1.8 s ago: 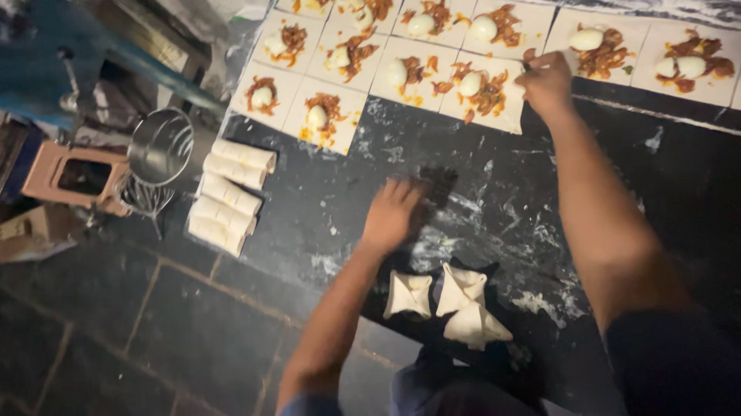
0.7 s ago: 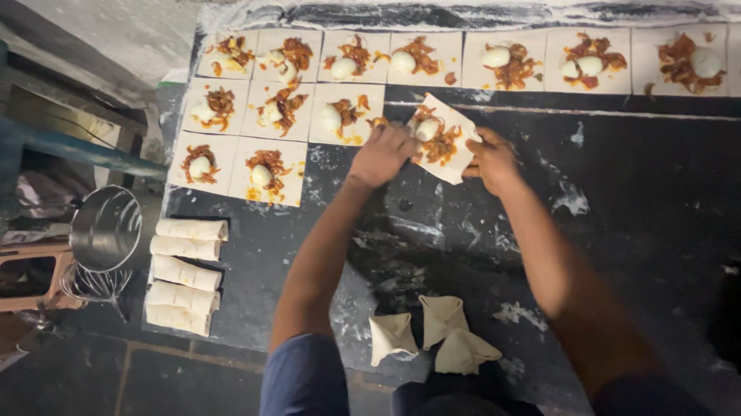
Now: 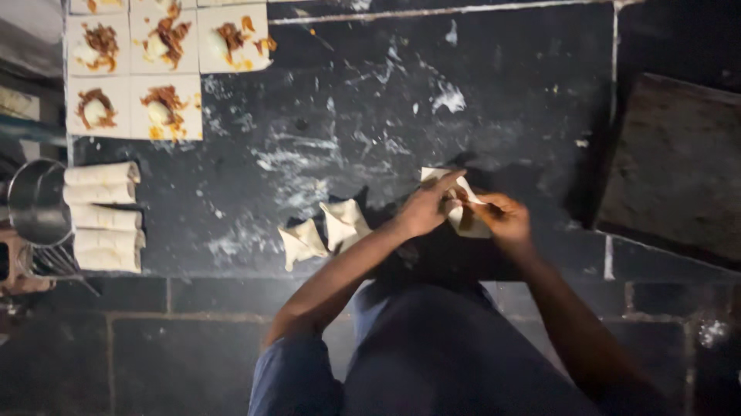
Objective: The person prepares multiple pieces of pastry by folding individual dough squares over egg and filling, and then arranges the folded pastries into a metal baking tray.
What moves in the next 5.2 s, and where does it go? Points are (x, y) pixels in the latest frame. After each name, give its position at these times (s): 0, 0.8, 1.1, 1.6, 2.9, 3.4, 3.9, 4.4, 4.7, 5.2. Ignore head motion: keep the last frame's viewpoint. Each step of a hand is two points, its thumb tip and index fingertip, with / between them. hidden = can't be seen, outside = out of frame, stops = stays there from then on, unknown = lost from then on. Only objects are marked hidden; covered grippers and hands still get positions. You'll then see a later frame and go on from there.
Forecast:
egg-filled dough square: (455, 202) (459, 211) (468, 204) (462, 219) (486, 235) (647, 192) (665, 224) (617, 168) (576, 177) (564, 186)
folded dough pastry: (358, 240) (358, 240) (358, 240) (358, 240) (369, 249) (397, 245) (647, 213) (595, 205) (571, 215) (554, 228)
left hand: (454, 200)/(461, 169) (482, 226)/(486, 193) (469, 232)/(490, 206) (457, 216)/(436, 189) (372, 265)/(349, 241) (407, 258)/(392, 242) (664, 230)/(661, 191) (603, 231)/(609, 199) (579, 244)/(578, 207) (360, 245)/(342, 243)
right hand: (475, 207)/(475, 198) (482, 216)/(483, 208) (481, 192)/(483, 185) (478, 223)/(470, 216) (498, 248)/(496, 226) (634, 216)/(653, 188) (662, 234)/(657, 217) (620, 181)/(632, 168) (576, 187)/(589, 157) (374, 214)/(370, 184)

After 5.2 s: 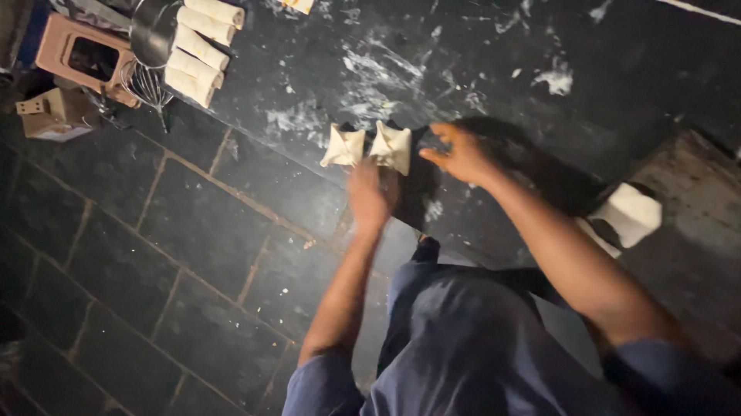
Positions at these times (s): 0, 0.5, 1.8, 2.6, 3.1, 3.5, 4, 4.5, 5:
folded dough pastry: (391, 147) (400, 173) (732, 248) (550, 140) stops
folded dough pastry: (344, 147) (347, 152) (720, 179) (499, 124) stops
metal baking tray: (677, 248) (677, 248) (677, 248) (665, 267) (536, 182) (540, 191) stops
left hand: (395, 174)/(380, 162) (350, 164)/(327, 136) (689, 199)/(717, 161) (590, 167)/(582, 157) (454, 129)/(446, 117) (449, 248)/(439, 237) (491, 312)/(485, 301) (673, 329)/(696, 319) (651, 319)/(674, 316)
right hand: (422, 154)/(434, 125) (408, 187)/(415, 165) (703, 244)/(714, 226) outside outside outside outside outside outside

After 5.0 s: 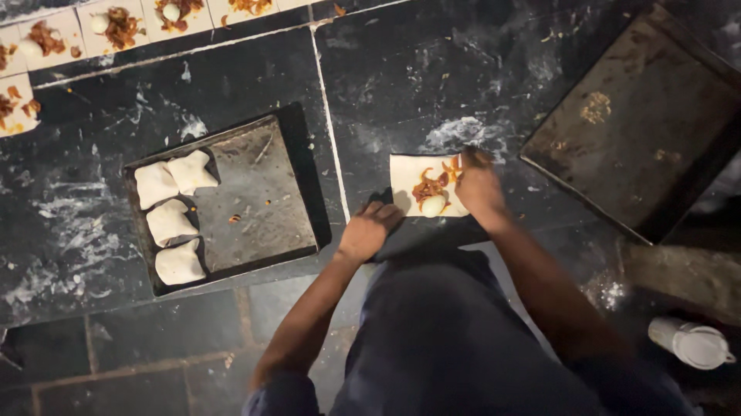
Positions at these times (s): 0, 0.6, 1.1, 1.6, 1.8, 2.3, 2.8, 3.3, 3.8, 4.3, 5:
egg-filled dough square: (430, 186) (424, 186) (425, 185) (430, 189) (422, 189) (425, 191) (412, 193) (408, 202) (399, 209) (308, 217) (208, 208)
left hand: (388, 227)/(400, 213) (392, 222)/(400, 211) (409, 204)/(410, 192) (427, 186)/(417, 152) (427, 186)/(417, 152) (431, 196)/(430, 161) (409, 222)/(411, 193) (397, 213)/(373, 195) (399, 230)/(382, 204) (247, 271)/(218, 267) (232, 222)/(216, 191)
right hand: (463, 175)/(462, 150) (429, 208)/(426, 186) (457, 178)/(449, 166) (445, 183)/(444, 176) (441, 198)/(437, 194) (454, 210)/(445, 199) (416, 176)/(419, 169) (430, 213)/(410, 203) (419, 222)/(408, 198) (354, 213)/(330, 195) (374, 78)/(374, 66)

